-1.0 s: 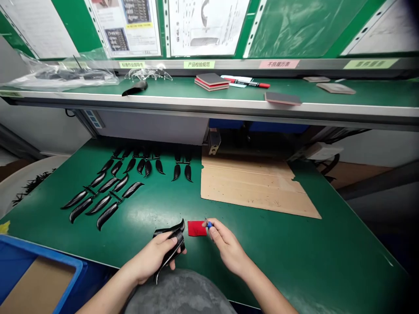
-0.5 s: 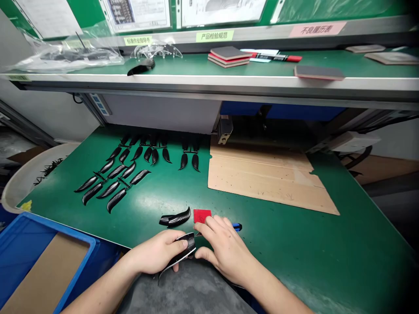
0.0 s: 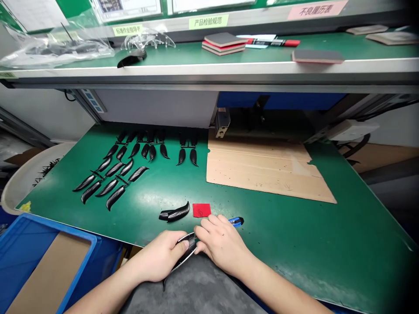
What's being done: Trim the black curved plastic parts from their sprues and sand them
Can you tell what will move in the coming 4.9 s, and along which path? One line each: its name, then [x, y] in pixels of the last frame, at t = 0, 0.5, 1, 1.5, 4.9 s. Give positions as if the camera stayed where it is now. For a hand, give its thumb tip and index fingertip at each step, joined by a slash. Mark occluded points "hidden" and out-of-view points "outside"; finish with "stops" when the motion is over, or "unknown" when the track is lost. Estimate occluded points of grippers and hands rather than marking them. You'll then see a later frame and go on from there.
blue craft knife: [233, 222] [210, 233] [226, 221] [225, 225] outside
pair of black curved plastic parts: [184, 249] [181, 248] [176, 239] [176, 241] outside
left hand: [191, 239]/[188, 256] [190, 235]/[191, 245] [184, 226]/[189, 229] [183, 230]/[183, 243] [168, 223]/[172, 210]
right hand: [193, 242]/[204, 239] [200, 237]/[201, 239] [187, 241]/[196, 230] [187, 238]/[196, 237] outside

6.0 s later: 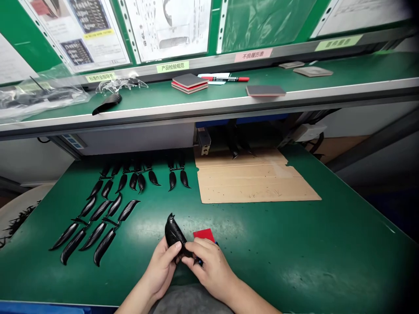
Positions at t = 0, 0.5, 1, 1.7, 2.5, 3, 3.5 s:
blue craft knife: hidden [228, 249] [241, 261] hidden hidden [234, 264] [237, 267]
pair of black curved plastic parts: [176, 237] [175, 262] [183, 280] [185, 283] [182, 267] [176, 260] [180, 266]
left hand: [180, 243]/[183, 238] [181, 280]/[174, 249] [192, 305]/[188, 269] [190, 306]/[182, 269] [187, 283]/[179, 251] [179, 267]/[169, 239] [182, 279]/[172, 249]
right hand: [184, 258]/[184, 253] [200, 287]/[192, 253] [203, 311]/[211, 285] [215, 310]/[205, 283] [192, 313]/[199, 290] [195, 286]/[197, 272] [195, 294]/[202, 284]

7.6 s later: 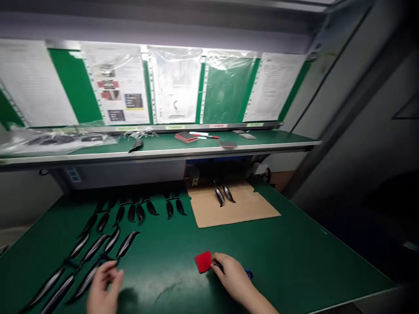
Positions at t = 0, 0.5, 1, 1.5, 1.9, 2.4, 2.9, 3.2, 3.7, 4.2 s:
blue craft knife: [246, 273] [262, 264] stops
red sanding pad: [204, 262] [204, 262] [204, 262] [204, 268] [205, 262] [203, 278] [204, 256] [211, 239] [216, 248] [212, 259]
sprue with four black curved parts: [222, 188] [222, 188] [228, 202] [170, 280] [177, 286] [189, 282] [187, 270] [193, 272] [192, 278] [192, 280]
left hand: [118, 269]/[113, 264] [227, 198]/[220, 196] [235, 205]/[230, 201] [181, 263]/[191, 257] [188, 276]/[198, 280] [196, 277]/[192, 299] [196, 265]/[197, 281] [200, 262]/[206, 267] [201, 263]/[208, 261] [203, 261]/[207, 267]
right hand: [214, 264]/[214, 265] [246, 268]/[241, 247] unknown

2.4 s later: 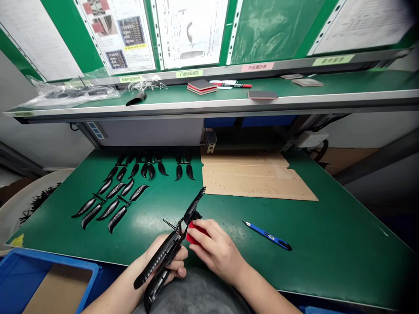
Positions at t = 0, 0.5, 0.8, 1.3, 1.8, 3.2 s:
red sanding pad: [195, 233] [200, 217] [211, 205] [215, 214] [208, 222] hidden
sprue with four black curved parts: [178, 233] [178, 224] [183, 227] [181, 231] [182, 232] [193, 234]
left hand: [181, 232]/[172, 247] [183, 223]/[180, 235] [187, 221]/[192, 227] [189, 223]/[197, 222] [192, 222]/[194, 227] [200, 222]/[199, 205]
right hand: [197, 240]/[190, 226] [198, 229]/[190, 218] [215, 205]/[209, 203] [212, 206]/[210, 204] [207, 217]/[203, 211] [206, 224]/[204, 221]

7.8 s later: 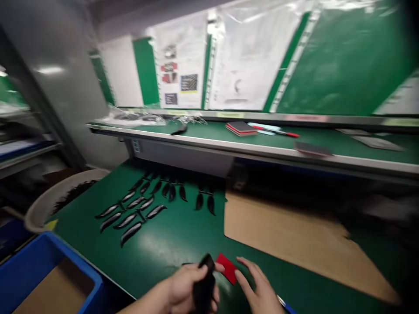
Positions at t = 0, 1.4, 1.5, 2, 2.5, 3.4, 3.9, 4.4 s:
blue craft knife: [286, 305] [268, 288] [270, 288] [270, 300] [266, 306] [273, 307] [271, 304] hidden
pair of black curved plastic parts: [205, 283] outside outside outside outside [210, 309] [212, 308] [216, 311]
left hand: [207, 263]/[222, 270] [225, 303]/outside [225, 307]/outside outside outside [216, 286]/[220, 293] [216, 288]/[220, 305] [220, 291]/[225, 304]

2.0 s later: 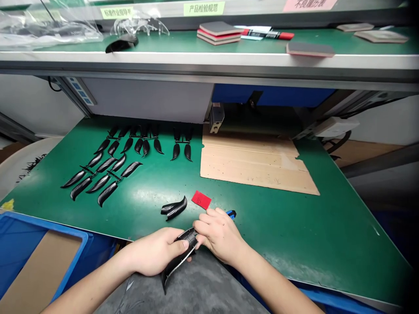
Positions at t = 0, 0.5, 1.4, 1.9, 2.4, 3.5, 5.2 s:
blue craft knife: [230, 215] [226, 219] [231, 218] [230, 217] hidden [269, 273] hidden
pair of black curved plastic parts: [181, 251] [182, 255] [179, 234] [179, 234] [182, 235] [208, 267] hidden
left hand: [192, 240]/[195, 256] [192, 242]/[191, 258] [183, 218]/[189, 219] [182, 220]/[187, 229] [185, 221]/[191, 227] [224, 266]/[218, 242] unknown
right hand: [191, 241]/[201, 233] [196, 248]/[202, 243] [189, 237]/[194, 222] [187, 233]/[198, 229] [192, 237]/[193, 242] [216, 275]/[216, 268] unknown

